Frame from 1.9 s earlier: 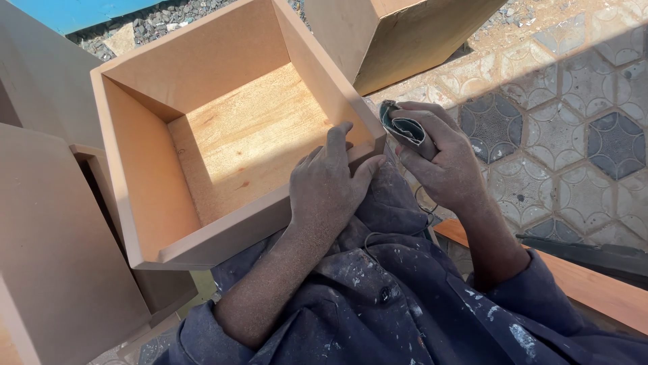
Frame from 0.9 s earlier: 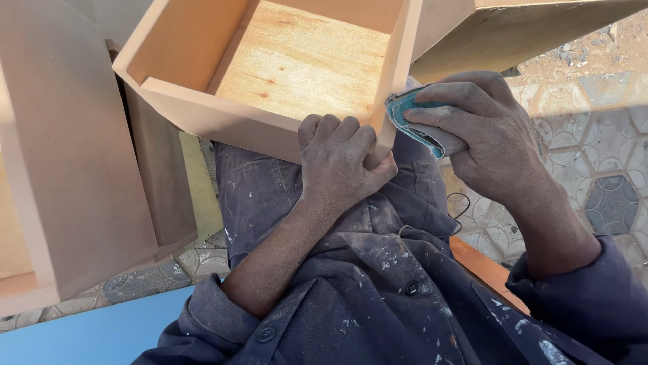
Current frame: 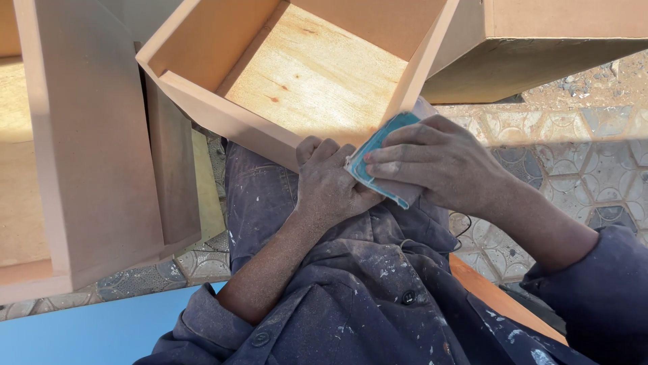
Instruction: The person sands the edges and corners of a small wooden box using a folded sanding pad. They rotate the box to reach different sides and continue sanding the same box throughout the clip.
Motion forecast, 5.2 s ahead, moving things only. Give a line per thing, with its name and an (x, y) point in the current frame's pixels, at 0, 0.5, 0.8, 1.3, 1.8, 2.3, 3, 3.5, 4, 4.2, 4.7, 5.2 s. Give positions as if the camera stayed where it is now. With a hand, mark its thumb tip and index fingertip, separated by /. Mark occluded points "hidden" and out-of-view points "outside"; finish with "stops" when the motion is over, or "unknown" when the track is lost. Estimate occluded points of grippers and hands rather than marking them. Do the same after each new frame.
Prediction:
small open wooden box: (304, 63) (302, 66) (300, 66) (304, 60) (306, 63) (311, 67) (340, 87) (349, 81) (355, 87) (359, 89) (358, 97) (354, 98)
folded teal sanding pad: (387, 160) (402, 137) (386, 244) (388, 226) (392, 220) (431, 143) (409, 155) (363, 179) (373, 189) (371, 188) (377, 188) (377, 191)
left hand: (386, 177)/(362, 172) (377, 179)/(355, 179) (368, 163)/(348, 173) (374, 168)/(356, 174) (364, 176)/(349, 181) (344, 184)/(314, 186) (300, 193)/(292, 173) (237, 158)/(210, 118) (319, 192)/(314, 142) (273, 193)/(243, 147) (246, 178)/(198, 141) (279, 181)/(274, 151)
right hand: (389, 178)/(370, 169) (411, 147)/(387, 147) (399, 260)/(368, 259) (384, 239)/(383, 228) (398, 224)/(388, 228) (445, 145)/(429, 144) (418, 160)/(402, 158) (383, 191)/(371, 182) (388, 197)/(378, 192) (390, 198)/(377, 193) (393, 201)/(380, 193) (393, 203)/(379, 194)

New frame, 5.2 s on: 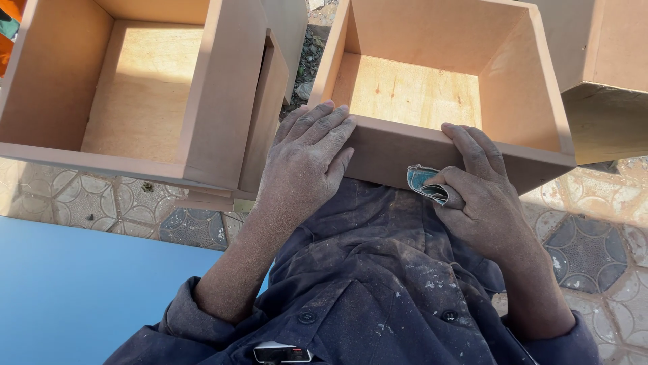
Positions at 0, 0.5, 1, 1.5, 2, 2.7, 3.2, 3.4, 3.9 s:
small open wooden box: (433, 91) (427, 89) (398, 73) (397, 57) (399, 53) (411, 57) (422, 58) (429, 69) (435, 72)
folded teal sanding pad: (431, 185) (440, 185) (394, 144) (358, 136) (355, 123) (378, 107) (448, 124) (313, 137) (303, 171)
left hand: (349, 147)/(354, 119) (337, 131)/(327, 86) (365, 138)/(334, 133) (354, 134)/(338, 134) (365, 146)/(354, 122) (368, 149)/(335, 83) (361, 148)/(346, 112) (327, 112)/(330, 86) (345, 134)/(346, 115)
right hand: (444, 199)/(433, 187) (432, 201)/(436, 186) (401, 160)/(374, 125) (367, 149)/(336, 131) (353, 145)/(329, 124) (367, 119)/(363, 120) (470, 144)/(432, 111) (311, 160)/(287, 124) (326, 196)/(280, 164)

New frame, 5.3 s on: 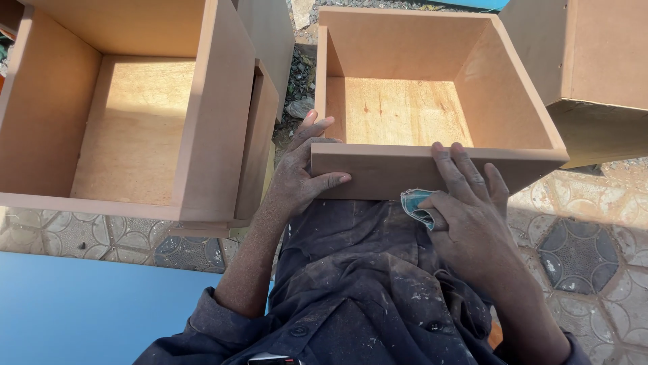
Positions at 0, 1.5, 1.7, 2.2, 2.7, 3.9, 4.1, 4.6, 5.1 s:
small open wooden box: (425, 106) (426, 116) (424, 116) (432, 120) (430, 121) (420, 111) (413, 111) (413, 112) (421, 110)
folded teal sanding pad: (422, 207) (457, 200) (455, 200) (456, 203) (455, 207) (327, 167) (342, 170) (374, 173) (576, 164)
left hand: (347, 175)/(338, 146) (398, 191)/(388, 157) (416, 193)/(422, 159) (325, 182)/(320, 154) (355, 147)/(363, 140) (347, 170)/(350, 159) (343, 168)/(338, 171) (285, 129)/(344, 153) (345, 148)/(339, 171)
right hand: (434, 218)/(426, 216) (474, 219)/(464, 206) (471, 220)/(462, 203) (471, 222)/(461, 210) (466, 222)/(463, 216) (338, 187)/(310, 163) (355, 193)/(325, 165) (367, 190)/(355, 155) (575, 183)/(569, 157)

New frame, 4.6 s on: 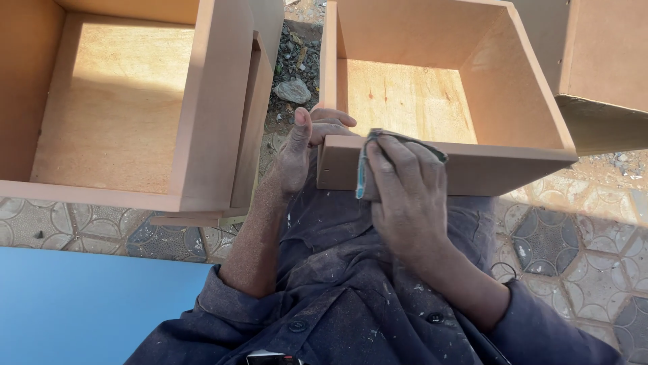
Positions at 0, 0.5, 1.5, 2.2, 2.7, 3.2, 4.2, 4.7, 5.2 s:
small open wooden box: (435, 99) (438, 97) (453, 95) (446, 81) (451, 84) (473, 81) (433, 74) stops
folded teal sanding pad: (390, 162) (580, 158) (525, 206) (513, 186) (593, 165) (598, 187) (473, 156) (595, 106) (621, 92)
left hand: (297, 112)/(355, 140) (358, 134)/(348, 158) (501, 155)/(449, 151) (541, 133)/(509, 152) (540, 167)/(525, 134) (459, 129)/(439, 147) (397, 125)/(431, 92) (393, 134)/(430, 129) (392, 140)/(408, 155)
right hand: (380, 180)/(372, 143) (578, 176)/(575, 151) (522, 201)/(525, 193) (507, 184)/(505, 174) (584, 167)/(599, 142) (584, 193)/(597, 169) (448, 175)/(439, 155) (610, 123)/(585, 98) (634, 111)/(614, 83)

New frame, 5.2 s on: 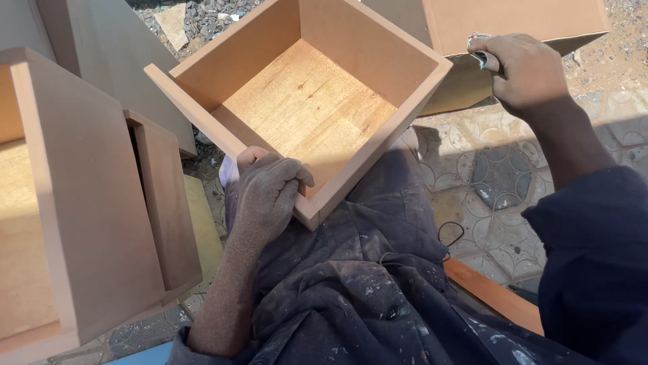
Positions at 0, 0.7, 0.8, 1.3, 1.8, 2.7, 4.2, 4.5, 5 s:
small open wooden box: (302, 106) (307, 103) (306, 104) (311, 102) (319, 111) (314, 119) (315, 138) (318, 140) (317, 145)
folded teal sanding pad: (483, 53) (426, 139) (363, 211) (460, 99) (408, 174) (419, 201) (404, 211) (403, 210) (403, 219)
left hand: (289, 179)/(309, 187) (288, 174)/(299, 186) (285, 170)/(297, 185) (281, 180)/(292, 192) (230, 156)/(251, 169) (378, 178)/(381, 155) (265, 209)/(242, 173) (239, 209)/(174, 176) (304, 216)/(297, 181)
right hand: (499, 66)/(474, 46) (446, 140)/(419, 143) (375, 218)/(359, 219) (466, 100)/(452, 100) (413, 184)/(394, 179) (437, 206)/(413, 201) (410, 232)/(416, 224) (410, 229)/(419, 222) (409, 240)/(415, 231)

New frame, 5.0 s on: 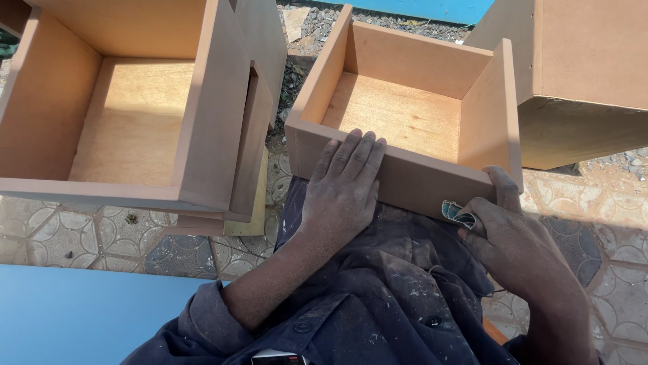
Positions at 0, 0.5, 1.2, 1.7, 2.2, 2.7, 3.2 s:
small open wooden box: (407, 120) (406, 119) (407, 116) (412, 117) (423, 110) (420, 97) (401, 111)
folded teal sanding pad: (462, 215) (458, 216) (457, 219) (457, 221) (522, 249) (517, 216) (542, 154)
left hand: (375, 177)/(382, 141) (393, 186)/(397, 146) (356, 176)/(355, 135) (401, 189)/(408, 147) (518, 210)/(522, 160) (421, 183)/(396, 173) (349, 195)/(331, 182)
right hand: (462, 235)/(471, 230) (460, 235)/(464, 226) (458, 239)/(471, 236) (459, 242)/(465, 229) (509, 262)/(506, 246) (541, 247)/(505, 201) (563, 179)/(532, 143)

